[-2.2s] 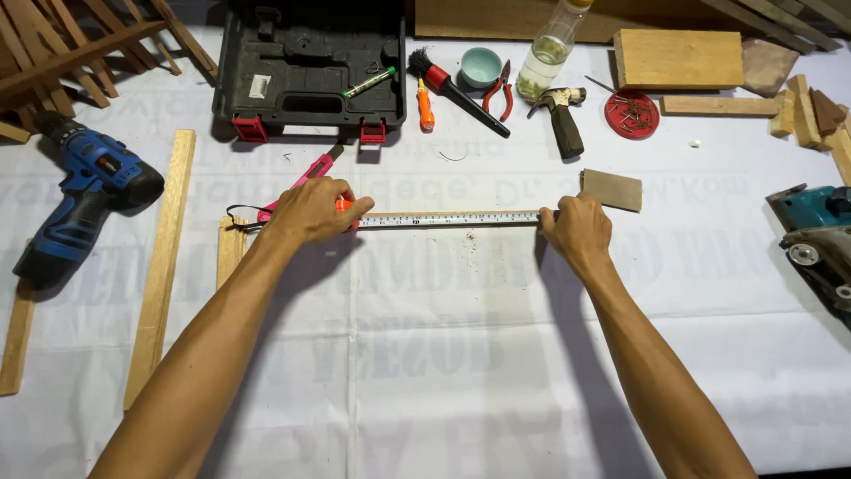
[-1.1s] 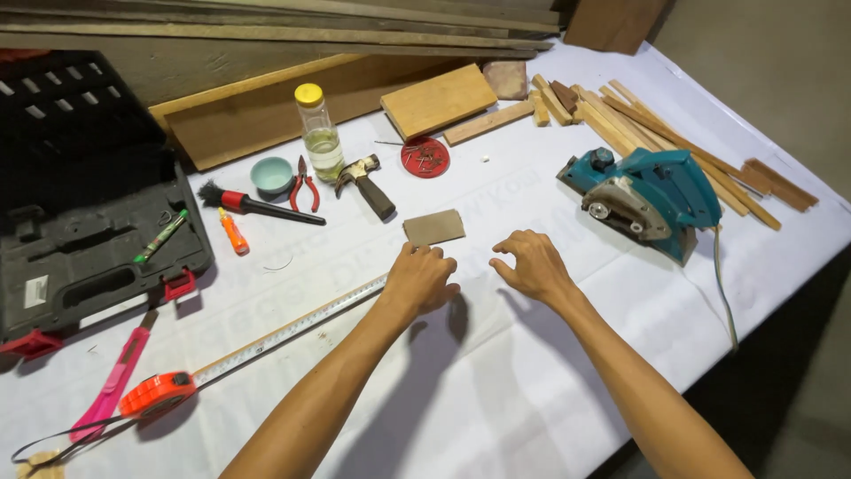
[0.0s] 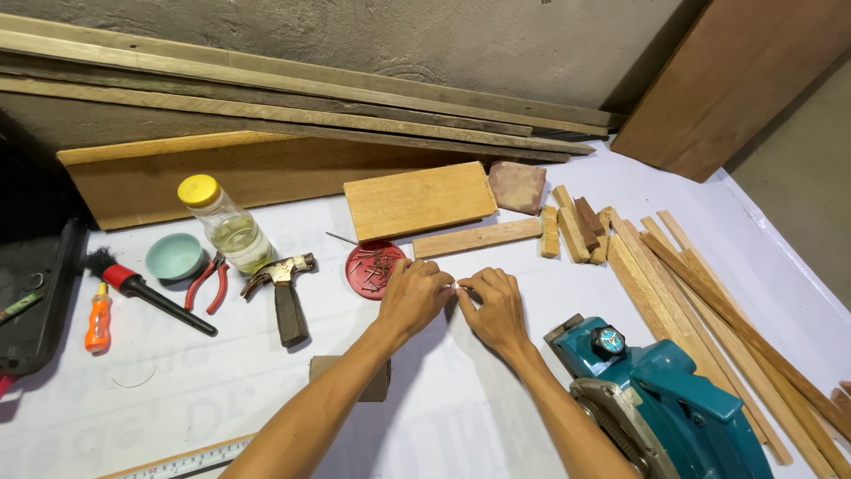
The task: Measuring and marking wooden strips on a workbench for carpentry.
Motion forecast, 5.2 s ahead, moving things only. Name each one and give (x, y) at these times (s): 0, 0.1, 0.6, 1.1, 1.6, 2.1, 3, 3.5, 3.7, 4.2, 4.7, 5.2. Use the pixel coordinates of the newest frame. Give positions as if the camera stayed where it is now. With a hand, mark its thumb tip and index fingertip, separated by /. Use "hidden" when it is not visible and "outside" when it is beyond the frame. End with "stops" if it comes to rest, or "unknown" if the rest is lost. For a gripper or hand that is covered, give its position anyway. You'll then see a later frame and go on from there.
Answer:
small white chalk piece: (455, 283) (454, 283) (354, 334) (173, 438) outside hidden hidden hidden (218, 441) (253, 419) (257, 417) (262, 415)
left hand: (453, 289)/(448, 286) (450, 293)/(446, 285) (342, 353)/(347, 342) (125, 476)/(142, 461) outside outside outside outside (180, 468)/(178, 462) (215, 435)/(225, 420) (220, 409)/(226, 403) (230, 434)/(234, 425)
right hand: (459, 292)/(462, 285) (457, 295)/(460, 286) (347, 357)/(353, 352) outside outside (237, 463)/(234, 453) (236, 472)/(237, 460) (230, 464)/(240, 465) (226, 463)/(234, 463) (221, 461)/(224, 445) stops

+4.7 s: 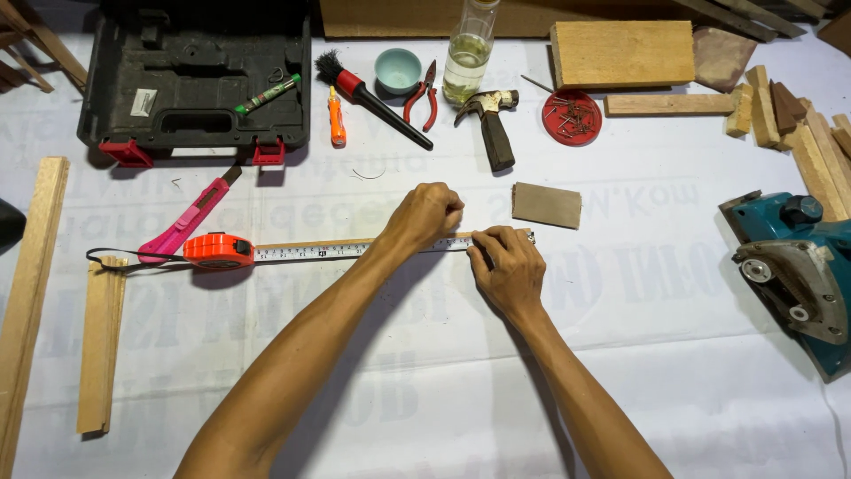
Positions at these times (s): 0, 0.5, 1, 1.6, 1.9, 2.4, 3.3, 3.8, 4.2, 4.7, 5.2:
orange tape measure: (219, 251) (219, 251) (219, 251) (219, 251) (219, 251) (219, 251) (219, 251) (219, 251) (219, 251) (245, 246) (234, 252)
small white chalk piece: (469, 232) (471, 231) hidden hidden hidden hidden hidden hidden hidden (340, 265) (340, 265)
left hand: (456, 214)/(458, 211) (468, 234)/(466, 230) (403, 215)/(403, 210) (397, 235)/(400, 233) (398, 235)/(400, 233) (337, 214)/(341, 210) (313, 211)/(317, 218) (311, 240)/(312, 246) (324, 278)/(324, 265) (253, 257)/(248, 239) (243, 271)/(233, 241)
right hand: (472, 247)/(477, 237) (472, 251)/(478, 238) (467, 256)/(473, 241) (405, 272)/(409, 253) (407, 272)/(409, 254) (396, 272)/(400, 251) (338, 276)/(339, 250) (338, 276)/(340, 260) (349, 275)/(350, 265) (365, 250)/(372, 244) (384, 231)/(394, 234)

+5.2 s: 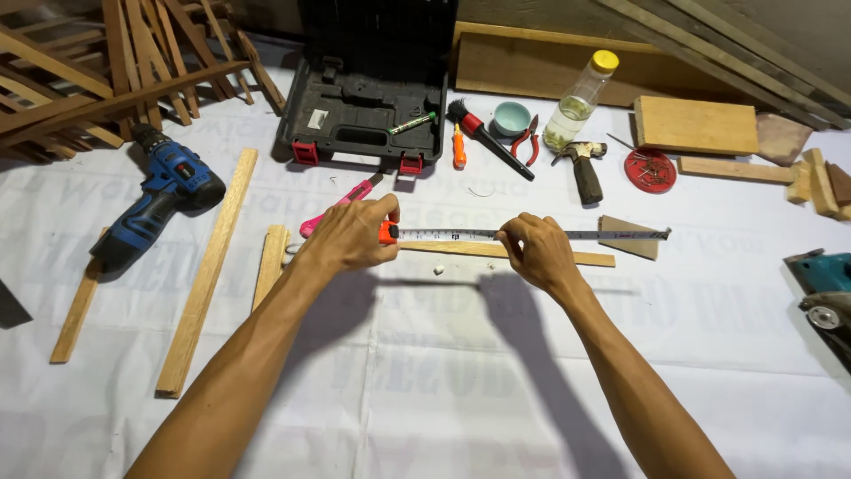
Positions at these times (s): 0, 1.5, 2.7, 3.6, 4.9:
orange tape measure: (386, 232) (441, 248) (456, 256) (633, 325) (669, 229)
left hand: (389, 248)/(384, 224) (465, 264)/(454, 254) (475, 275)/(480, 233) (672, 364)/(674, 305) (738, 222)/(745, 202)
right hand: (500, 232)/(507, 236) (576, 257)/(587, 262) (478, 255)/(471, 242) (694, 370)/(703, 312) (742, 235)/(761, 202)

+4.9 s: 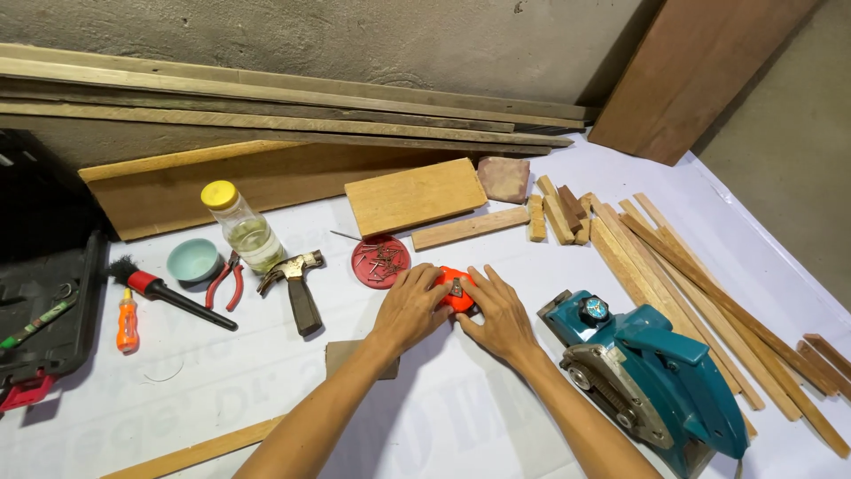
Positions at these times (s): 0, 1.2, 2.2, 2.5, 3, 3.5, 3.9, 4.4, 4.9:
orange tape measure: (455, 290) (424, 275) stops
left hand: (447, 312)/(447, 288) (265, 437)/(245, 446) outside outside outside outside outside outside outside
right hand: (461, 321)/(464, 281) (318, 422)/(313, 401) outside outside outside outside outside outside outside

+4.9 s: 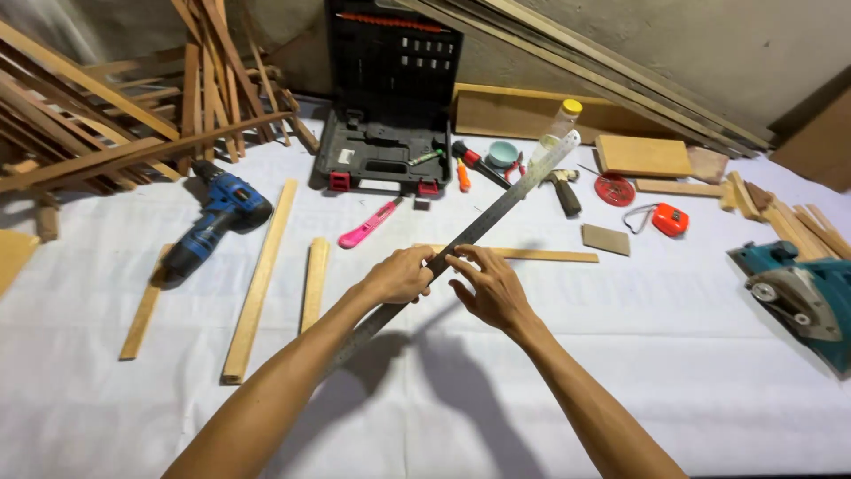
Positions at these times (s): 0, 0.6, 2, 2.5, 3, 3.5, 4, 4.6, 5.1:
long steel ruler: (445, 259) (454, 283) (448, 245) (452, 304) (451, 302) (446, 313) (446, 322) (457, 316) (458, 317)
left hand: (424, 271)/(433, 269) (442, 285)/(450, 282) (430, 215)/(423, 203) (450, 267)/(439, 242) (450, 282)/(437, 248) (456, 290)/(437, 258) (453, 291)/(432, 261) (464, 287)/(446, 261) (464, 287)/(444, 261)
right hand: (453, 285)/(448, 256) (500, 302)/(497, 279) (463, 290)/(461, 267) (476, 286)/(475, 278) (458, 276)/(458, 269) (470, 265)/(470, 257) (458, 283)/(455, 272) (484, 260)/(484, 257) (484, 260)/(484, 258)

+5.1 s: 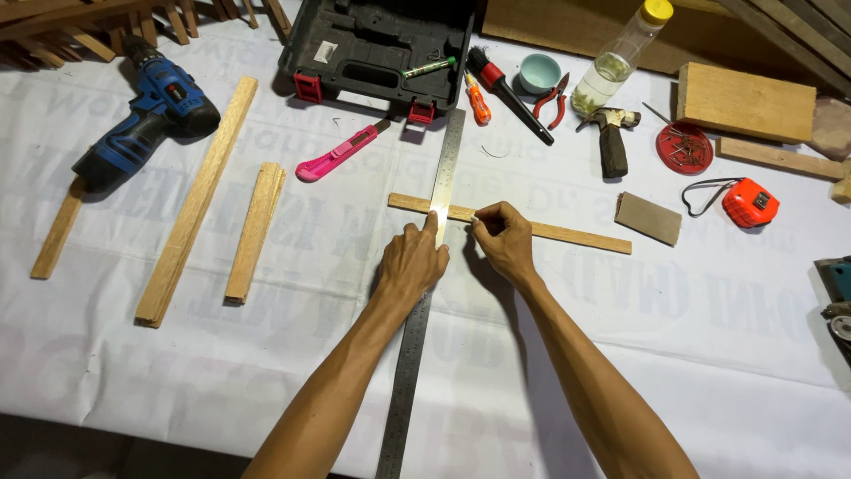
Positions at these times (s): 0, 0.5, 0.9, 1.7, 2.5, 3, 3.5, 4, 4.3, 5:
small white chalk piece: (475, 218) (451, 207) (451, 206) hidden (499, 215) (543, 216) (543, 225) (515, 216) (512, 217) (507, 216)
long steel ruler: (422, 293) (422, 288) (423, 286) (423, 288) (421, 293) (455, 306) (481, 315) stops
left hand: (445, 250)/(428, 212) (444, 253)/(428, 213) (445, 253)/(428, 212) (443, 254)/(429, 214) (442, 257)/(426, 217) (476, 267)/(457, 229) (502, 274)/(485, 239) stops
right hand: (477, 219)/(478, 216) (457, 204)/(457, 199) (457, 205)/(459, 200) (452, 227)/(447, 219) (504, 217)/(501, 212) (545, 217)/(543, 213) (542, 224)/(541, 220) (516, 212)/(514, 209) (515, 214)/(513, 209) (508, 214)/(508, 209)

